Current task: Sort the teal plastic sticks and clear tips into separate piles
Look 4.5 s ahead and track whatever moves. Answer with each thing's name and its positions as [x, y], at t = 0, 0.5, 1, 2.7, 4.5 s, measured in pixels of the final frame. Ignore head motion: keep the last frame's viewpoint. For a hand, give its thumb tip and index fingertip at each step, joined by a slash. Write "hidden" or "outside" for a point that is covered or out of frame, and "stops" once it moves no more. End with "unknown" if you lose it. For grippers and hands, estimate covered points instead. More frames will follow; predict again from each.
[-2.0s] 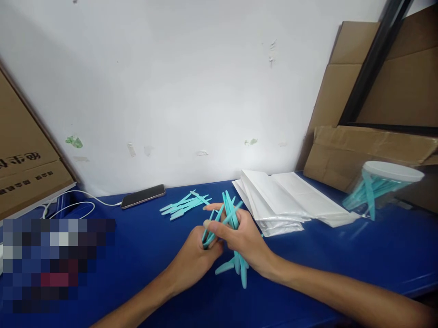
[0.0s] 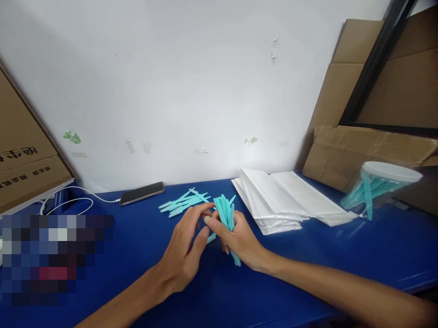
bundle of teal plastic sticks: [227, 225] [232, 225] [226, 230] [201, 242] [224, 128]
white bubble mailer: [291, 191] [291, 191] [291, 191] [324, 164] [216, 146]
left hand: [209, 226]/[215, 208] [241, 271]/[228, 214] [232, 250]/[228, 262] [223, 237]/[211, 264] [214, 144]/[207, 154]
right hand: [208, 219]/[212, 230] [216, 216]/[224, 238] [200, 236]/[215, 239] [322, 153]/[331, 138] [227, 102]/[223, 119]

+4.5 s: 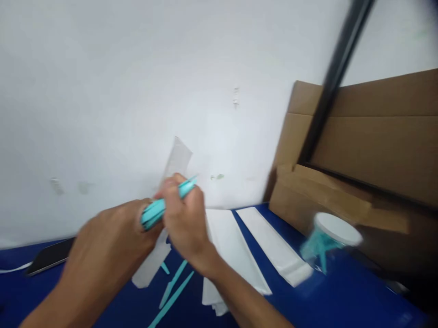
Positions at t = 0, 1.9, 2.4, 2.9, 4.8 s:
bundle of teal plastic sticks: [168, 202] [195, 186] [201, 184] [196, 184] hidden
white bubble mailer: [163, 214] hidden hidden hidden [73, 194]
right hand: [168, 180]/[160, 202] [213, 164]/[208, 178] [217, 165]/[213, 176] [218, 160]/[209, 176] unknown

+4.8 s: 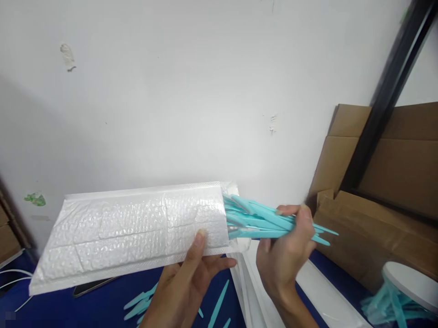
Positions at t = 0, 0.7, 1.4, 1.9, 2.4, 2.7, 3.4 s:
bundle of teal plastic sticks: hidden [264, 217] [269, 230] [276, 235] [273, 251] [273, 242] [274, 242]
white bubble mailer: [137, 235] [110, 243] [104, 245] [125, 232] [100, 229] [138, 223] [121, 222]
left hand: [207, 227]/[228, 235] [188, 219]/[217, 204] [200, 227]/[228, 227] [187, 220]/[221, 218] [195, 226]/[207, 219] [191, 223]/[192, 204] [182, 223]/[185, 210]

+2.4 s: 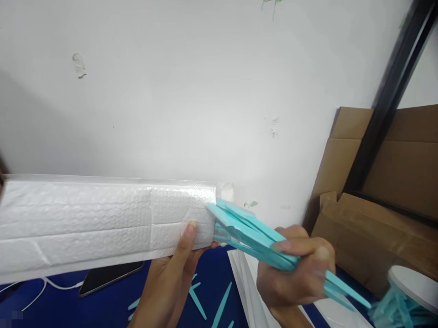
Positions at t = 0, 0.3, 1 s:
bundle of teal plastic sticks: [277, 248] [276, 239] [277, 239]
white bubble mailer: [109, 223] [145, 219] [129, 218]
left hand: [200, 223]/[211, 218] [195, 220]/[196, 203] [187, 220]/[189, 208]
right hand: [320, 246]/[280, 253] [316, 230]/[291, 244] [316, 230]/[286, 245]

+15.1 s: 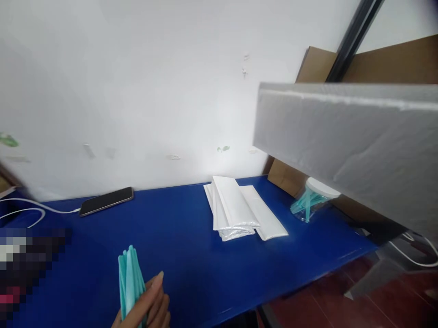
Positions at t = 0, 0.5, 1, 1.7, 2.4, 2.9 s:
second bunch of teal plastic sticks: hidden hidden outside outside [220, 278] [206, 294]
white bubble mailer: hidden [131, 315] [126, 289] [126, 289] [150, 270] [147, 284]

